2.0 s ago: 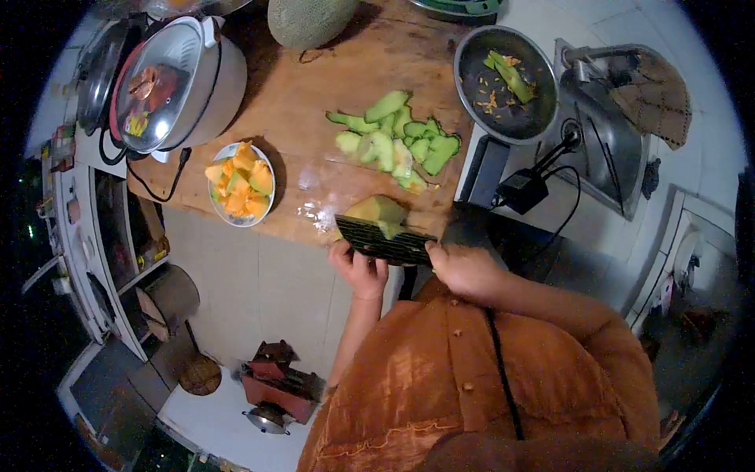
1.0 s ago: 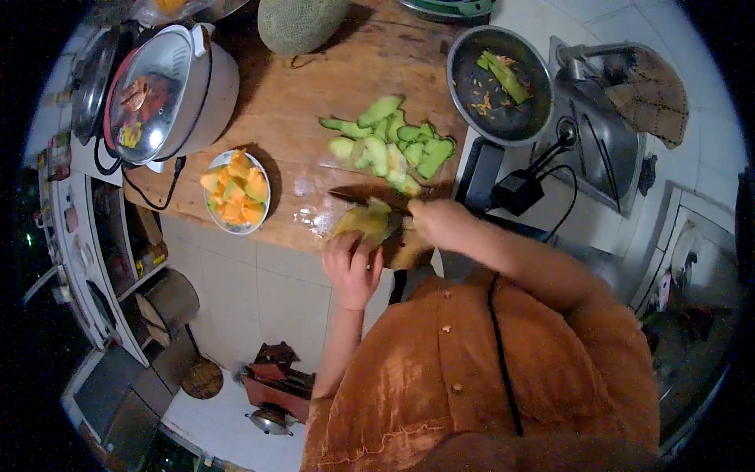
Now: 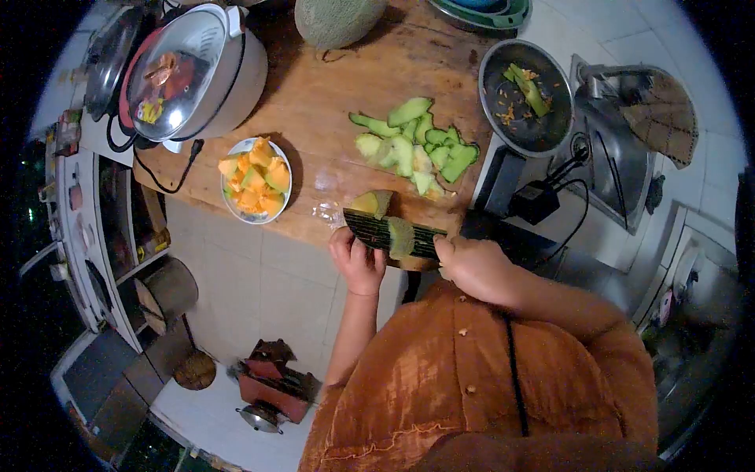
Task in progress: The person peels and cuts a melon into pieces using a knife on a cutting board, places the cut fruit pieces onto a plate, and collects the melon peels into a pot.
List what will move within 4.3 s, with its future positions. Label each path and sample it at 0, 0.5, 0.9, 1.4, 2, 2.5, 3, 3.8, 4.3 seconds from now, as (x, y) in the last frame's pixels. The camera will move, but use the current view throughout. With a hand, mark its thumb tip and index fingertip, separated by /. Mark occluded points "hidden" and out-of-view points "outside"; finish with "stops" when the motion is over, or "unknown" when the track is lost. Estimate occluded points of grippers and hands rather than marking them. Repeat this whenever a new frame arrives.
kitchen cleaver: (389, 234) (380, 215) (377, 174) (404, 195) (374, 193) (397, 202) (388, 185) (386, 204) (402, 201)
large melon section: (372, 208) (369, 213) (366, 213) (365, 225) (366, 227) (360, 227) (343, 220) (364, 231) (358, 229)
left hand: (377, 240)/(366, 233) (375, 238)/(367, 230) (378, 238)/(361, 224) (373, 253)/(341, 231) (367, 252)/(346, 227) (353, 249)/(336, 228) (308, 232)/(329, 218) (352, 249)/(357, 231) (347, 240)/(330, 238)
right hand: (453, 262)/(451, 247) (440, 236)/(438, 230) (419, 200)/(425, 194) (440, 226)/(449, 217) (422, 213)/(425, 207) (428, 238)/(438, 225) (419, 224)/(427, 212) (414, 234)/(422, 224) (439, 234)/(441, 219)

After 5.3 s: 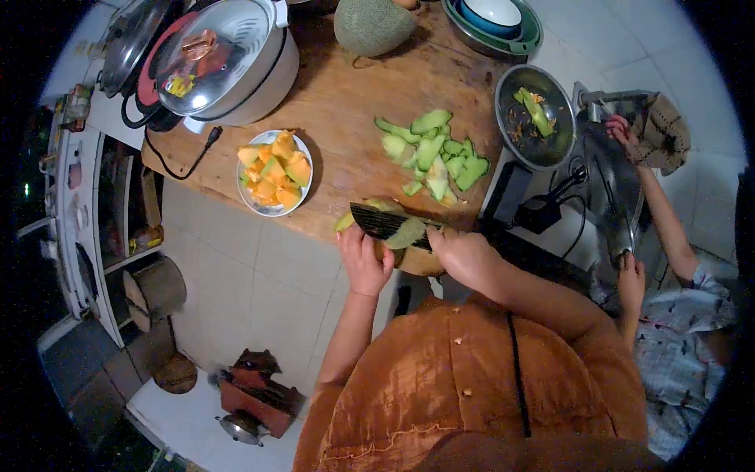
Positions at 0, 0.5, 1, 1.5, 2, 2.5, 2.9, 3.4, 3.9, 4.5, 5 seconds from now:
kitchen cleaver: (390, 227) (390, 194) (392, 231) (387, 188) (390, 199) (387, 186) (381, 197) (419, 184) (427, 185) (420, 192) (418, 208)
large melon section: (373, 222) (379, 229) (385, 215) (382, 224) (376, 222) (378, 218) (376, 224) (380, 227) (372, 206) (375, 222) (380, 213)
left hand: (385, 247)/(373, 230) (403, 266)/(382, 233) (407, 254)/(383, 228) (406, 253)/(388, 226) (385, 256)/(385, 227) (388, 256)/(385, 226) (383, 263)/(386, 229) (370, 245)/(396, 232) (369, 219)/(362, 194) (362, 246)/(342, 235) (379, 232)/(355, 220)
right hand: (448, 249)/(438, 232) (433, 233)/(432, 219) (443, 258)/(436, 235) (418, 223)/(425, 215) (436, 221)/(439, 211) (423, 211)/(426, 205) (419, 229)/(426, 218) (448, 218)/(458, 207) (447, 214)/(458, 204) (449, 226)/(454, 214) (455, 247)/(459, 228)

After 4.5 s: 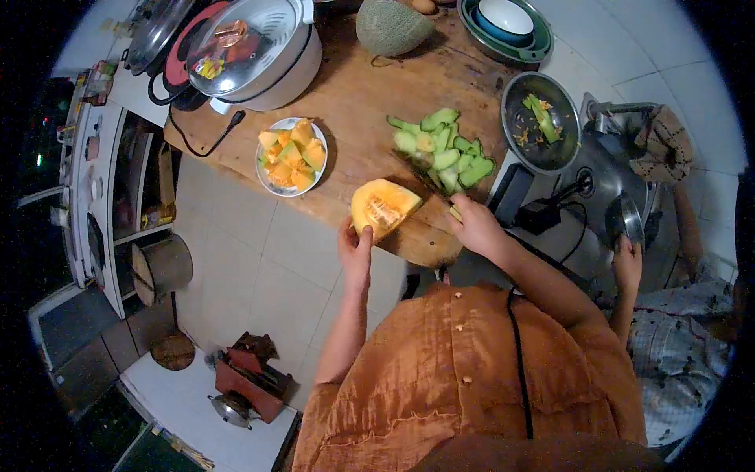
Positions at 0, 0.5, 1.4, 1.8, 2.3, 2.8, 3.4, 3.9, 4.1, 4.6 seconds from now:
kitchen cleaver: (426, 183) (422, 196) (400, 186) (381, 195) (387, 208) (383, 212) (379, 226) (377, 219) (404, 221) (418, 236)
large melon section: (382, 208) (388, 199) (385, 202) (386, 199) (389, 200) (388, 200) (392, 196) (390, 193) (393, 183) (393, 183)
left hand: (368, 229)/(350, 219) (385, 217)/(363, 206) (380, 227)/(359, 212) (382, 225)/(358, 208) (381, 228)/(357, 211) (384, 236)/(360, 222) (383, 241)/(365, 236) (385, 240)/(366, 235) (369, 242)/(344, 226) (368, 241)/(351, 213)
right hand: (450, 217)/(456, 207) (453, 235)/(459, 218) (433, 221)/(444, 214) (416, 225)/(425, 218) (423, 241)/(432, 234) (420, 248)/(429, 238) (413, 253)/(423, 246) (415, 246)/(427, 237) (438, 245)/(450, 238) (461, 262)/(470, 254)

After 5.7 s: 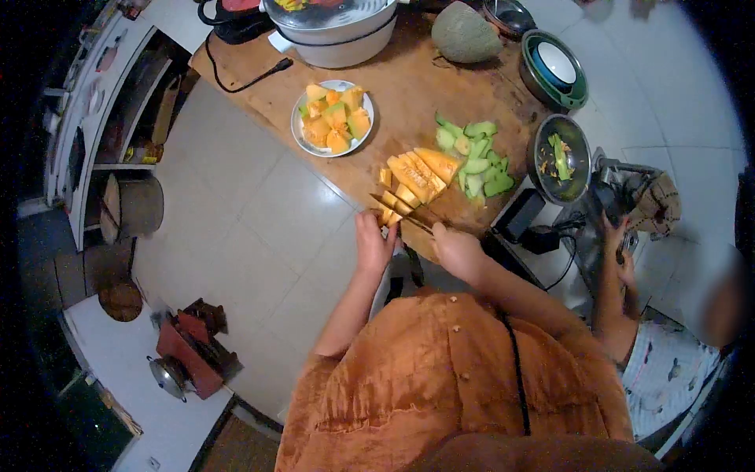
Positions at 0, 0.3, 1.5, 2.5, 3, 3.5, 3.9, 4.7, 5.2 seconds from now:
kitchen cleaver: (401, 212) (408, 210) (451, 208) (451, 214) (462, 212) (467, 208) (471, 211) (474, 222) (451, 223)
pair of melon slices: (394, 208) (392, 204) (399, 193) (393, 192) hidden hidden hidden hidden hidden
seedy melon slice: (410, 178) (410, 178) (410, 178) (410, 178) (410, 178) (410, 178) (408, 183) (417, 219) (412, 221)
melon chunk with green edge: hidden hidden (322, 103) (320, 92) (329, 88) (321, 94) stops
left hand: (392, 227)/(378, 213) (396, 222)/(378, 199) (326, 114)/(313, 99) (403, 220)/(406, 201) (344, 110)/(345, 93) (321, 93)/(323, 81) (399, 171)/(406, 141) (417, 232)/(411, 214) (408, 237)/(399, 222)
right hand: (435, 243)/(442, 238) (438, 240)/(446, 236) (469, 243)/(479, 238) (472, 252)/(482, 246) (477, 246)/(488, 244) (483, 241)/(492, 238) (485, 242)/(495, 239) (486, 255)/(496, 251) (467, 255)/(477, 254)

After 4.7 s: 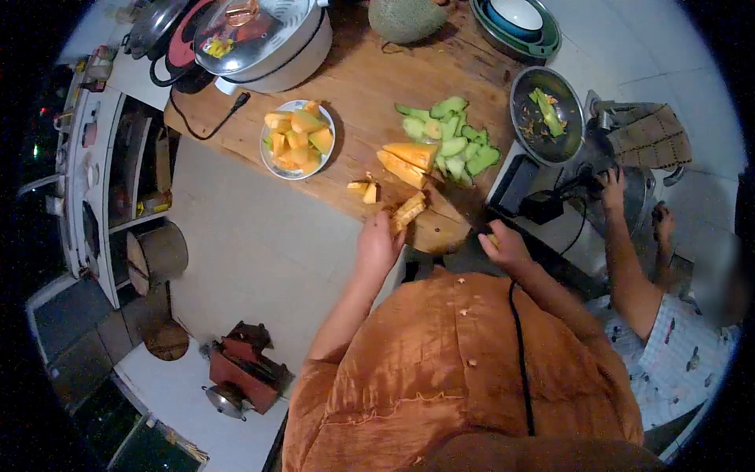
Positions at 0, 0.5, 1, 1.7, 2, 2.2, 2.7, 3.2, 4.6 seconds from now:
kitchen cleaver: (461, 206) (435, 214) (426, 222) (417, 218) (433, 205) (432, 205) (435, 203) (431, 205) (462, 192)
seedy melon slice: (408, 212) (405, 215) (403, 219) (396, 219) (399, 218) (404, 227) hidden hidden hidden
clump of melon seeds: hidden hidden (410, 200) (407, 202) (422, 186) (421, 187) (421, 187) (421, 187) (428, 185)
left hand: (402, 231)/(391, 216) (396, 237)/(384, 225) (396, 237)/(382, 228) (395, 232)/(380, 223) (392, 229)/(381, 221) (396, 244)/(381, 232) (326, 432)/(366, 437) (396, 239)/(377, 219) (427, 202)/(412, 182)
right hand: (480, 238)/(490, 232) (458, 244)/(470, 240) (450, 248)/(462, 242) (448, 244)/(457, 237) (456, 233)/(467, 228) (456, 233)/(467, 228) (460, 234)/(470, 229) (458, 234)/(468, 229) (481, 227)/(489, 219)

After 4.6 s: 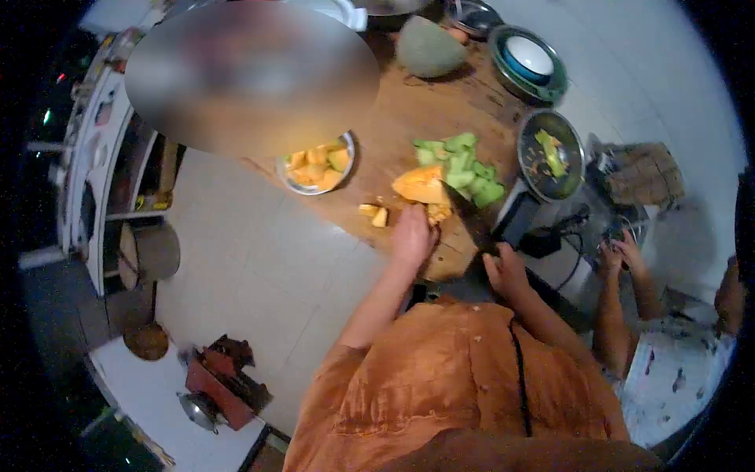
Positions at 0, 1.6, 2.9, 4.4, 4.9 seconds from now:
kitchen cleaver: (468, 222) (475, 231) (456, 237) (447, 229) (447, 226)
melon chunk with green edge: hidden hidden (304, 136) (277, 170) (286, 173)
left hand: (434, 230)/(421, 209) (450, 208)/(440, 207) (310, 153)/(302, 137) (275, 178)/(270, 168) (289, 182)/(278, 167)

